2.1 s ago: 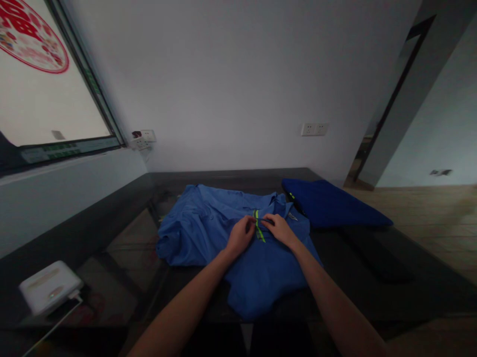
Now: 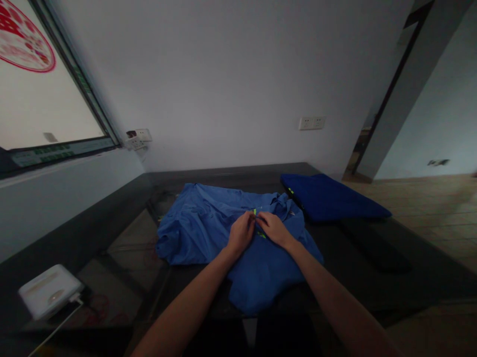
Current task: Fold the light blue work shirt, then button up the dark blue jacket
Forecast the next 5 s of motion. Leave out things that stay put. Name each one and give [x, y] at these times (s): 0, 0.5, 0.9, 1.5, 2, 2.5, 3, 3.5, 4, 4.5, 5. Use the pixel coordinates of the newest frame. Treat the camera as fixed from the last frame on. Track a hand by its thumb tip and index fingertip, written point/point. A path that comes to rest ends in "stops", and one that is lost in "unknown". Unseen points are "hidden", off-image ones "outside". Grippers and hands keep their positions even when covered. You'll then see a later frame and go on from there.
light blue work shirt: [229, 220] [230, 221] [228, 222] [242, 230] [248, 232] [252, 243] [252, 240] [255, 243] stops
left hand: [253, 222]/[256, 219] [255, 222]/[254, 216] [254, 222]/[254, 212] [235, 214]/[235, 210] [246, 215]/[245, 215] [259, 222]/[261, 220] [253, 217]/[256, 213] [256, 223]/[258, 217] [254, 222]/[257, 217] stops
right hand: [257, 219]/[256, 224] [259, 218]/[257, 219] [257, 220]/[254, 219] [274, 207]/[273, 208] [285, 205]/[284, 207] [263, 215]/[258, 215] [258, 219]/[261, 223] [258, 217]/[258, 220] stops

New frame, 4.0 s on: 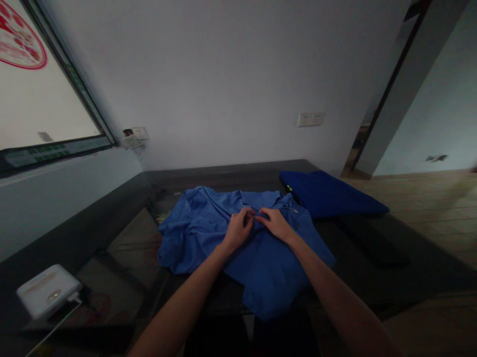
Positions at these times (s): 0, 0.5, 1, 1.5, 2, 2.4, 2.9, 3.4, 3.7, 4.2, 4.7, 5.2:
left hand: [252, 219]/[255, 215] [252, 218]/[255, 215] [251, 218]/[254, 215] [252, 217]/[252, 215] [254, 220]/[254, 218] [242, 210]/[245, 207] [239, 213]/[238, 214] [239, 207]/[240, 207] [242, 207]/[243, 204] [253, 215]/[257, 209] [247, 215]/[253, 209] [252, 217]/[254, 212]
right hand: [254, 216]/[256, 220] [254, 216]/[255, 220] [255, 215]/[254, 220] [256, 213]/[256, 218] [256, 214]/[255, 217] [262, 209]/[262, 214] [270, 201]/[275, 209] [279, 199]/[281, 202] [265, 206]/[261, 202] [256, 212]/[257, 218] [257, 215]/[259, 219] [254, 215]/[254, 216]

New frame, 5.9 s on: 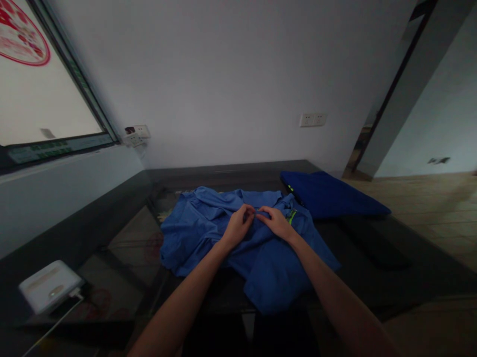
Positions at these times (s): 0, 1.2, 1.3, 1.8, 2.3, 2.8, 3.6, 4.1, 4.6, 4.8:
left hand: [253, 216]/[255, 213] [252, 217]/[254, 211] [252, 217]/[254, 212] [250, 219]/[254, 212] [246, 212]/[248, 209] [247, 225]/[248, 211] [246, 219]/[248, 212] [248, 221]/[252, 211] [253, 217]/[256, 213] [253, 218]/[255, 213]
right hand: [256, 215]/[255, 216] [257, 213]/[256, 214] [257, 213]/[256, 214] [255, 218]/[252, 218] [265, 205]/[267, 209] [281, 195]/[282, 199] [277, 200]/[274, 201] [258, 216]/[262, 220] [257, 215]/[257, 217] [257, 215]/[257, 217]

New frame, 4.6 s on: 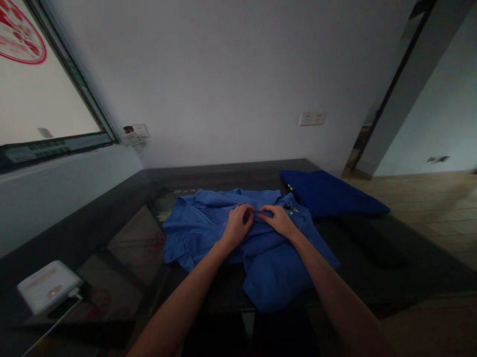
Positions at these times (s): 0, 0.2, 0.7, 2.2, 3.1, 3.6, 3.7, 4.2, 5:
left hand: [252, 216]/[255, 212] [252, 216]/[254, 212] [253, 217]/[255, 215] [251, 217]/[253, 214] [236, 212]/[238, 214] [250, 212]/[247, 214] [247, 207]/[243, 208] [243, 204]/[241, 205] [250, 211]/[248, 205]
right hand: [257, 214]/[256, 216] [257, 214]/[256, 216] [256, 215]/[255, 217] [256, 214]/[253, 214] [266, 202]/[270, 205] [278, 195]/[279, 199] [275, 197]/[277, 202] [272, 206]/[273, 207] [256, 213]/[258, 213]

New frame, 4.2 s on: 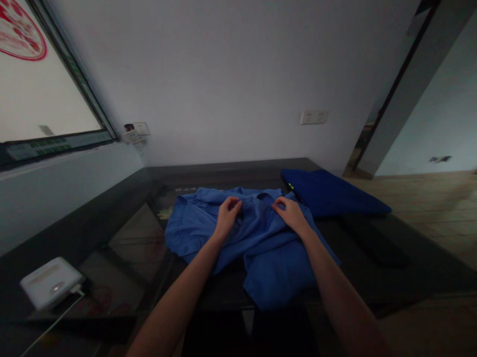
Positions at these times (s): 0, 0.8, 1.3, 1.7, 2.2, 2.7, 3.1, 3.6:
left hand: [244, 203]/[242, 203] [251, 209]/[249, 204] [249, 210]/[251, 208] [253, 212]/[251, 210] [253, 211]/[251, 213] [250, 213]/[250, 215] [250, 210]/[250, 201] [244, 218]/[247, 205]
right hand: [273, 205]/[274, 206] [257, 211]/[258, 212] [258, 209]/[257, 210] [257, 210]/[257, 211] [257, 211]/[257, 212] [255, 212]/[255, 213] [259, 207]/[259, 209] [254, 214]/[254, 216]

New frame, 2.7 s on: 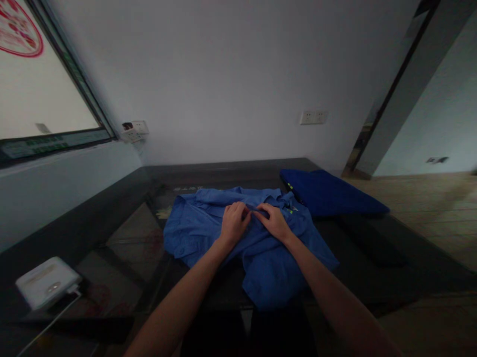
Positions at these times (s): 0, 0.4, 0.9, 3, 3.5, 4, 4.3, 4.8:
light blue work shirt: [251, 236] [251, 234] [250, 234] [258, 222] [262, 233] [217, 198] [176, 160] [179, 199]
left hand: [250, 213]/[249, 215] [249, 210]/[249, 201] [243, 218]/[246, 204] [238, 222]/[237, 200] [257, 218]/[252, 204] [188, 174]/[187, 170] [165, 133]/[149, 119] [195, 199]/[191, 187]
right hand: [254, 212]/[254, 213] [259, 207]/[258, 209] [253, 214]/[253, 216] [266, 211]/[264, 207] unknown

